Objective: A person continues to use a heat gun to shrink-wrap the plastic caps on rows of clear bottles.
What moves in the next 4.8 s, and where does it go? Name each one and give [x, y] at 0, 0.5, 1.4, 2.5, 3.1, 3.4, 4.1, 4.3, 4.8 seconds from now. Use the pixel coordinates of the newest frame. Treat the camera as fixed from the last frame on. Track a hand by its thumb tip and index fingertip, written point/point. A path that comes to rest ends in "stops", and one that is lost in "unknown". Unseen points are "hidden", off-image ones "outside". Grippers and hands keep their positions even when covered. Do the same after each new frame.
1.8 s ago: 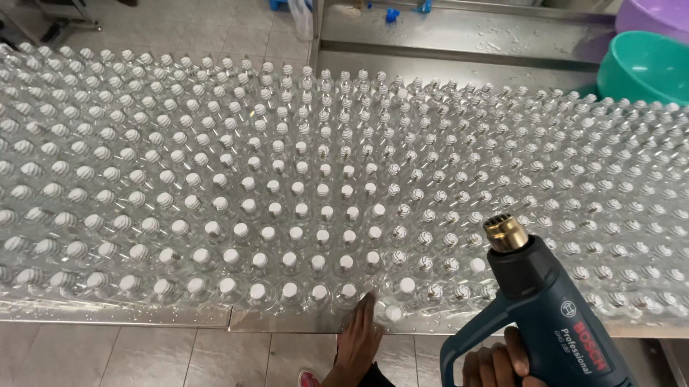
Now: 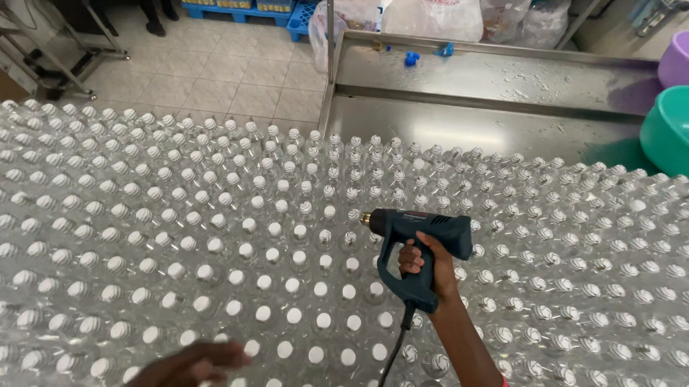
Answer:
dark blue Bosch heat gun: [418, 242] [434, 262] [403, 231] [407, 231] [369, 200] [353, 200] [366, 208] [354, 211] [364, 226]
left hand: [208, 376]/[239, 357] [372, 168]/[372, 151] [365, 142]/[362, 133] [324, 129]/[328, 122] [308, 136]/[308, 124] [321, 129]/[320, 118] [282, 81]/[272, 78] [282, 90]/[275, 88] [330, 140]/[316, 125]
right hand: [421, 241]/[418, 250] [433, 263]/[422, 269] [396, 239]/[389, 243] [398, 243]/[390, 246] [359, 211]/[353, 217] [344, 211]/[342, 213] [359, 219]/[356, 225] [348, 223]/[344, 227] [359, 239]/[350, 242]

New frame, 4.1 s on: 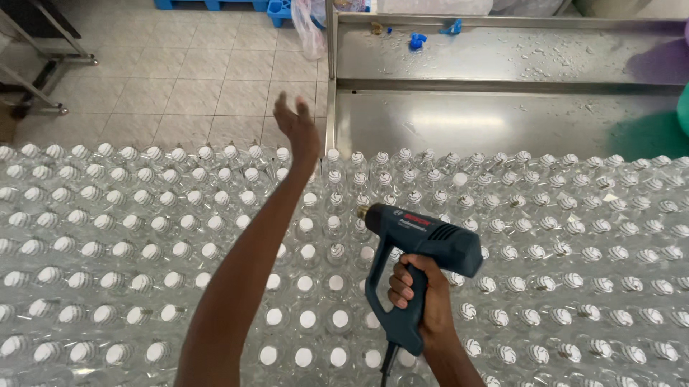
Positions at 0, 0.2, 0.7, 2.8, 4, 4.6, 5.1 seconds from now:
dark blue Bosch heat gun: [418, 249] [402, 253] [415, 269] [528, 361] [413, 301] [402, 284] [404, 281]
left hand: [297, 96]/[281, 89] [298, 108]/[284, 102] [357, 160]/[337, 141] [335, 247]/[341, 251] [315, 224]/[327, 216] [320, 235]/[331, 227] [319, 241]/[342, 222]
right hand: [411, 264]/[408, 272] [397, 269]/[392, 274] [410, 286]/[400, 290] outside [403, 319]/[399, 328] [392, 302]/[394, 315] [396, 300]/[393, 310]

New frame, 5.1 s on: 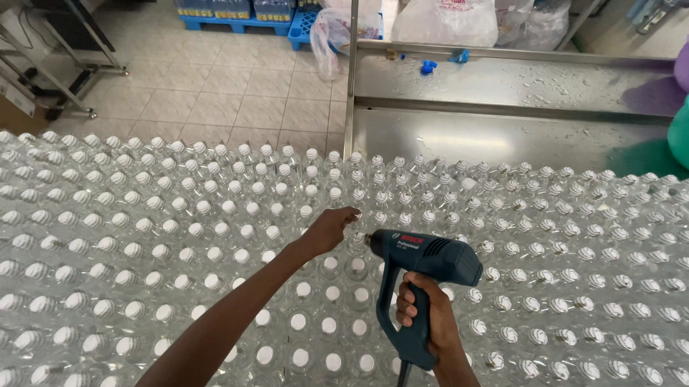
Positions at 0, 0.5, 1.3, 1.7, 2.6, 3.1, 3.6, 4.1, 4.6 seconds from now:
dark blue Bosch heat gun: [420, 267] [501, 302] [472, 294] [452, 286] [460, 309] [460, 305] [479, 334] [480, 333] [536, 364]
left hand: [340, 234]/[362, 218] [398, 193]/[405, 178] [391, 182]/[382, 166] [402, 192]/[392, 176] [382, 143]/[372, 128] [422, 192]/[416, 175] [427, 213]/[426, 195] [431, 217]/[432, 200] [402, 181]/[404, 165]
right hand: [413, 283]/[410, 291] [486, 323]/[488, 341] [455, 310]/[454, 323] [448, 303]/[440, 307] [448, 326]/[441, 332] [449, 322]/[444, 328] [469, 355]/[462, 358] [468, 352]/[457, 355] outside

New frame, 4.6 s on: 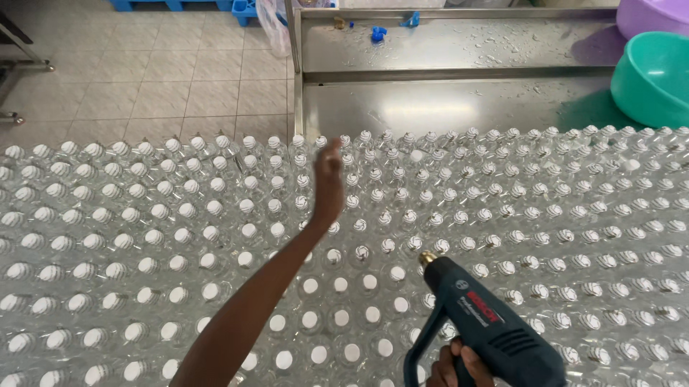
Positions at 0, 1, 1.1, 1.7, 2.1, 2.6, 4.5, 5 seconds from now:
dark blue Bosch heat gun: [487, 328] [432, 308] [460, 308] [378, 292] [384, 291] [431, 302] hidden hidden
left hand: [336, 163]/[342, 145] [355, 211]/[359, 196] [369, 221]/[379, 205] [268, 189]/[271, 173] [293, 195]/[294, 180] [346, 216]/[343, 191] [327, 217]/[321, 190] [261, 222]/[240, 170]
right hand: [465, 355]/[454, 355] [423, 330]/[410, 335] [444, 335]/[434, 344] [378, 311]/[369, 322] [384, 314]/[370, 320] [420, 325]/[409, 331] unknown

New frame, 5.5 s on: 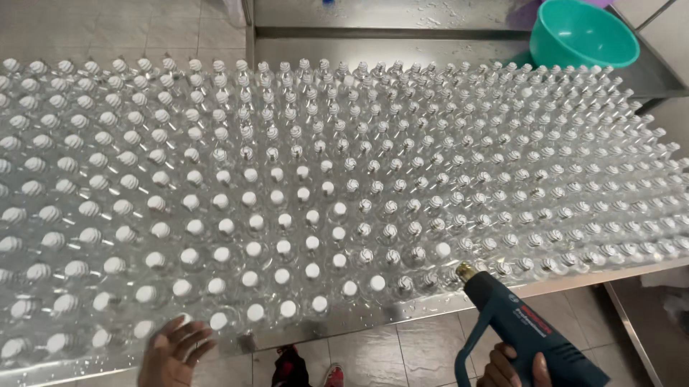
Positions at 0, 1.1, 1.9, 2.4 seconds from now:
dark blue Bosch heat gun: [524, 331] [413, 362] [415, 382] [396, 345]
left hand: [167, 340]/[183, 320] outside/[258, 381] outside [207, 376]/[225, 366]
right hand: [538, 358]/[512, 364] [419, 382]/[405, 386] outside [401, 366]/[386, 371]

